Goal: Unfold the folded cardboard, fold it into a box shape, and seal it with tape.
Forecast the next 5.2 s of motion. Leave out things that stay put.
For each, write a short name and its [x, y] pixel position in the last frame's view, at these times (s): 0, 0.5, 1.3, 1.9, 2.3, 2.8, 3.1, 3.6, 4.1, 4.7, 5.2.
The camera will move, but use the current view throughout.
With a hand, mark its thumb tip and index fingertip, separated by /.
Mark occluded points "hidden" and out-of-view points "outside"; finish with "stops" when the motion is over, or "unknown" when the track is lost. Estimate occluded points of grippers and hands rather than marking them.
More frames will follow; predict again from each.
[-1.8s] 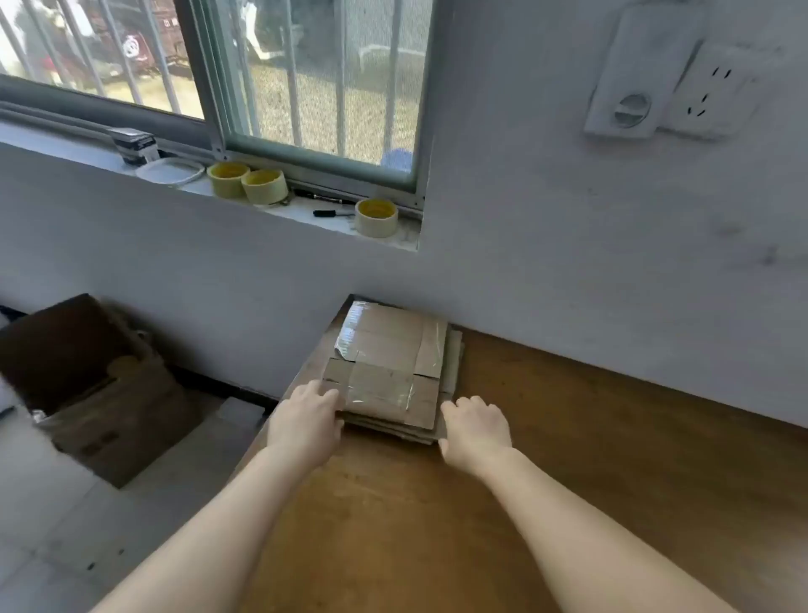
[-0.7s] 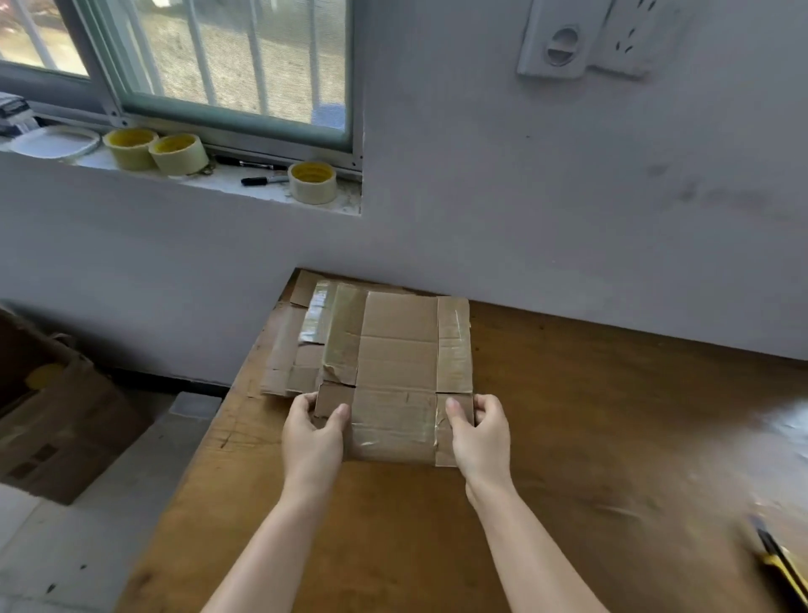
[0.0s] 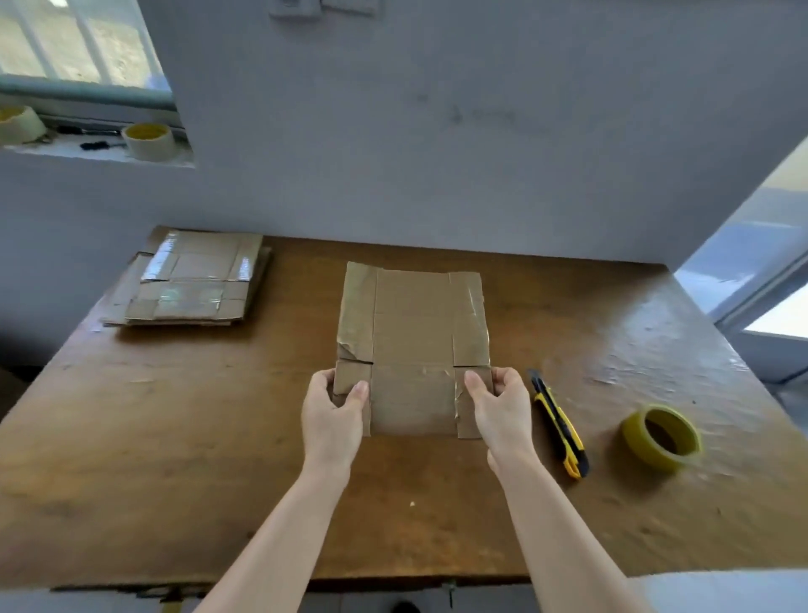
brown cardboard box: [413, 351] [572, 370] [684, 322] [651, 325] [665, 314] [645, 319] [644, 317] [642, 322] [649, 323] [637, 326] [634, 330]
yellow tape roll: [662, 437] [662, 437] [662, 437] [662, 437] [662, 437] [662, 437] [662, 437] [662, 437] [653, 440] [695, 314] [652, 284]
left hand: [359, 381]/[351, 371] [510, 389]/[486, 371] [698, 334]/[664, 332] [610, 318]/[580, 312] [667, 310]/[626, 300] [629, 319]/[606, 313] [621, 310]/[586, 278] [618, 315]/[592, 301] [621, 332]/[594, 293] [612, 335]/[597, 293] [598, 324]/[584, 291]
right hand: [471, 372]/[476, 371] [619, 383]/[624, 386] [677, 328]/[674, 334] [686, 322]/[668, 301] [674, 318]/[652, 304] [647, 316]/[634, 311] [646, 311]/[643, 282] [645, 304]/[634, 288] [661, 428]/[663, 410] [684, 309]/[666, 280] [632, 276]/[621, 254]

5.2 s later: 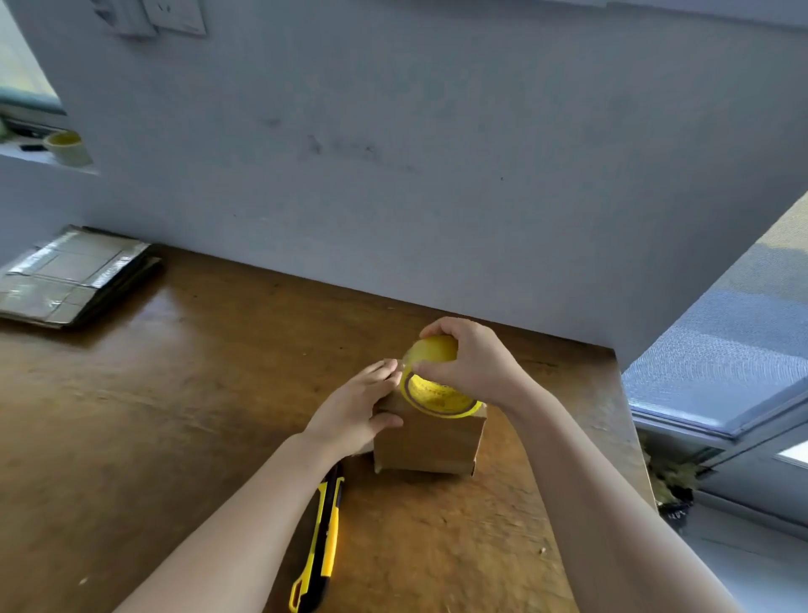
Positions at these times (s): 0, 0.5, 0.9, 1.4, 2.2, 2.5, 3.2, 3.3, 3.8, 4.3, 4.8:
brown cardboard box: [427, 432] [440, 461] [436, 464] [426, 475] [426, 475] [426, 475] [421, 473] [420, 474] [423, 475] [433, 474] [429, 462]
yellow tape roll: [442, 378] [455, 396] [451, 407] [443, 419] [449, 435] [436, 433] [423, 431] [425, 430] [425, 431] [428, 425] [484, 451]
left hand: [402, 412]/[405, 366] [413, 456]/[420, 400] [407, 473]/[413, 407] [406, 396]/[406, 420] [369, 402]/[371, 417] [362, 406]/[365, 420] [373, 420]/[371, 434] [375, 424]/[357, 427] [368, 411]/[379, 403] [388, 405]/[400, 395] [388, 406]/[401, 401]
right hand: [412, 362]/[420, 331] [425, 384]/[430, 356] [421, 409]/[422, 376] [407, 418]/[412, 379] [406, 396]/[431, 390] [407, 383]/[427, 380] [395, 387]/[415, 385] [396, 388]/[415, 391] [392, 383]/[413, 386] [406, 388]/[425, 417] [465, 406]/[494, 435]

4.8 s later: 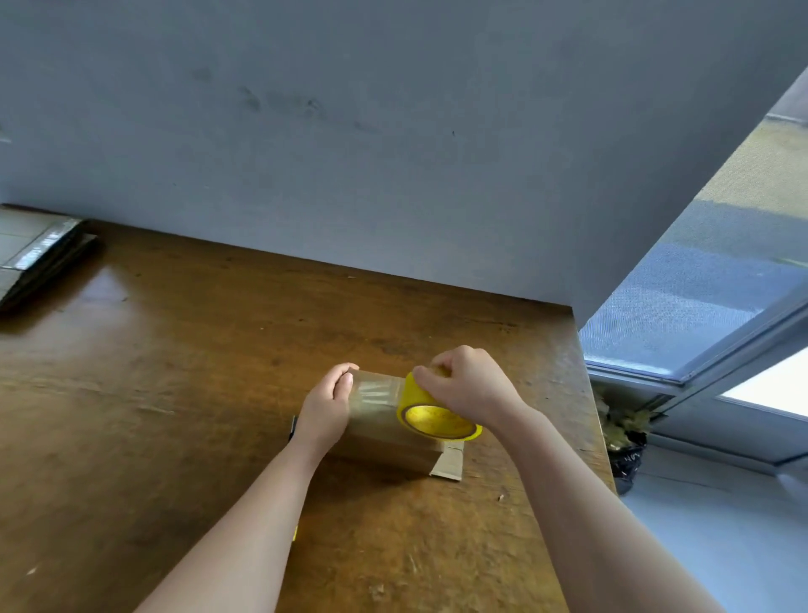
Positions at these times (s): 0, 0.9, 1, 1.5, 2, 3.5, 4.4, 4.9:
brown cardboard box: [385, 423] [401, 420] [400, 420] [404, 417] [405, 418] [383, 372] [361, 389] [361, 389]
yellow tape roll: [437, 408] [484, 439] [484, 442] [479, 448] [471, 453] [417, 463] [407, 463] [411, 473]
yellow and black utility knife: [295, 525] [295, 525] [295, 525] [295, 525] [295, 525] hidden [292, 437] [406, 407]
left hand: [345, 373]/[359, 368] [346, 370]/[356, 366] [346, 370]/[356, 366] [375, 378]/[364, 371] [424, 417]/[412, 370] [394, 400]/[395, 345] [302, 405]/[301, 414] [382, 373]/[392, 386]
right hand: [418, 366]/[447, 392] [438, 386]/[470, 405] [439, 389]/[473, 406] [434, 395]/[461, 408] [444, 401]/[457, 427] [382, 445]/[398, 428] [378, 442]/[407, 416] [384, 418]/[392, 401]

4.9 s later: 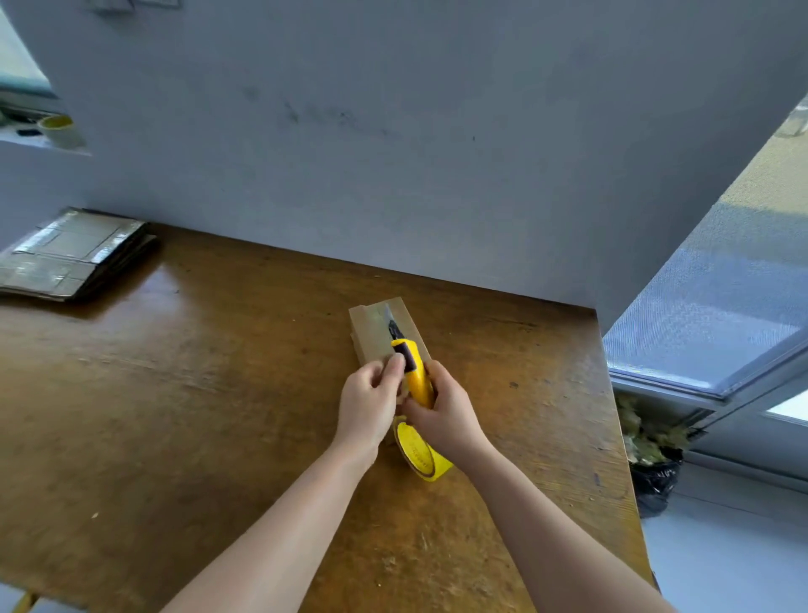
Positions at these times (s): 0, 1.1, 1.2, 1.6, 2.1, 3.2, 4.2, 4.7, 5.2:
brown cardboard box: [381, 344] [381, 344] [381, 344] [381, 344] [381, 344] [350, 351] [342, 371] [345, 358] [352, 341]
yellow tape roll: [423, 450] [363, 446] [373, 447] [370, 453] [359, 464] [348, 461] [316, 474] [324, 474] [324, 474]
yellow and black utility knife: [413, 373] [414, 400] [416, 402] [420, 405] [448, 429] [458, 462] stops
left hand: [399, 355]/[408, 369] [365, 402]/[363, 398] [369, 408]/[369, 411] [371, 411]/[369, 413] [372, 423]/[368, 422] [361, 405]/[365, 408] [374, 507]/[361, 479] [359, 408]/[333, 365] [364, 399]/[348, 341]
right hand: [400, 398]/[407, 383] [396, 389]/[398, 395] [399, 391]/[405, 400] [399, 395]/[420, 404] [410, 420]/[438, 426] [364, 409]/[373, 368] [381, 400]/[376, 356] [386, 400]/[389, 348] [386, 401]/[388, 349]

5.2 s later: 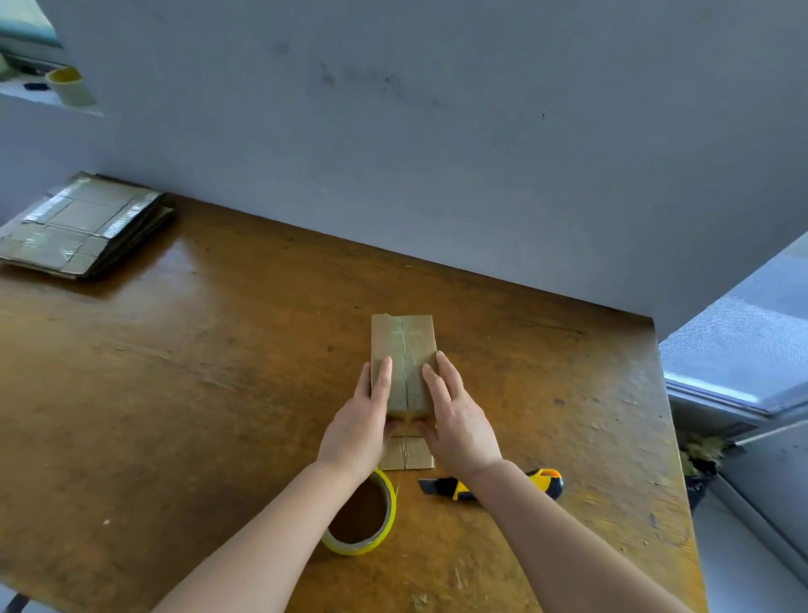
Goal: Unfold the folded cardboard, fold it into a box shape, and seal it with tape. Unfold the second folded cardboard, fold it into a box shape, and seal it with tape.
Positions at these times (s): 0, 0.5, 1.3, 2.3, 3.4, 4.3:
brown cardboard box: [404, 379] [404, 364] [407, 363] [617, 345] [657, 323] [646, 330]
left hand: [396, 414]/[382, 349] [397, 401]/[357, 340] [408, 370]/[396, 362] [611, 350]/[592, 323] [639, 320]/[619, 289] [106, 467]/[98, 430]
right hand: [421, 419]/[426, 360] [456, 378]/[448, 401] [420, 389]/[416, 367] [674, 375]/[670, 365] [708, 337]/[713, 319] [289, 425]/[289, 368]

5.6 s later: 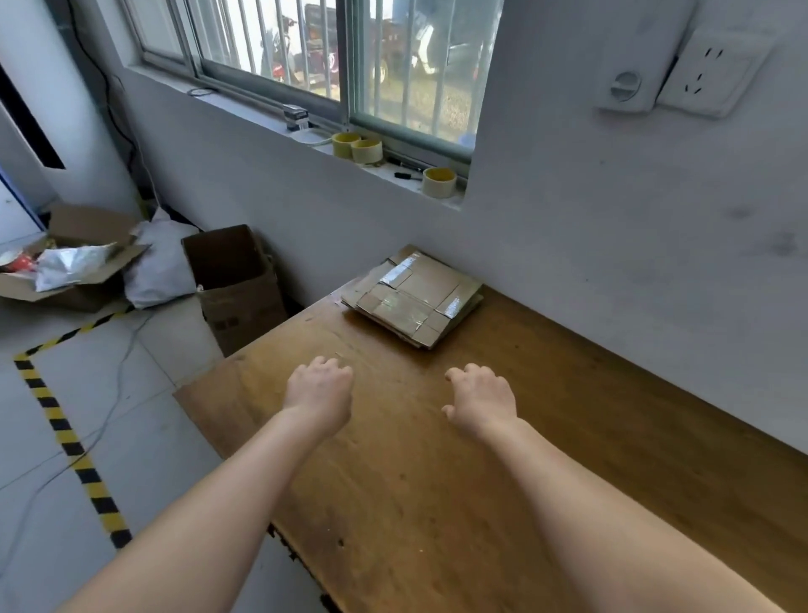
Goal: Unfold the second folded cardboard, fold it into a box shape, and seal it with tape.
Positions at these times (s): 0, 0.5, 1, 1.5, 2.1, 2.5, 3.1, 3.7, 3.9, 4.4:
brown cardboard box: [417, 297] [417, 297] [420, 302] [461, 331] [602, 459] [740, 600] outside outside outside outside
left hand: [347, 387]/[348, 377] [368, 321]/[369, 308] [388, 293]/[374, 298] [413, 329]/[411, 324] [532, 464]/[528, 451] [647, 591]/[647, 576] outside outside outside outside
right hand: [440, 401]/[448, 375] [423, 348]/[440, 335] [443, 317]/[463, 325] [502, 368]/[519, 365] [700, 566]/[725, 553] outside outside outside outside outside

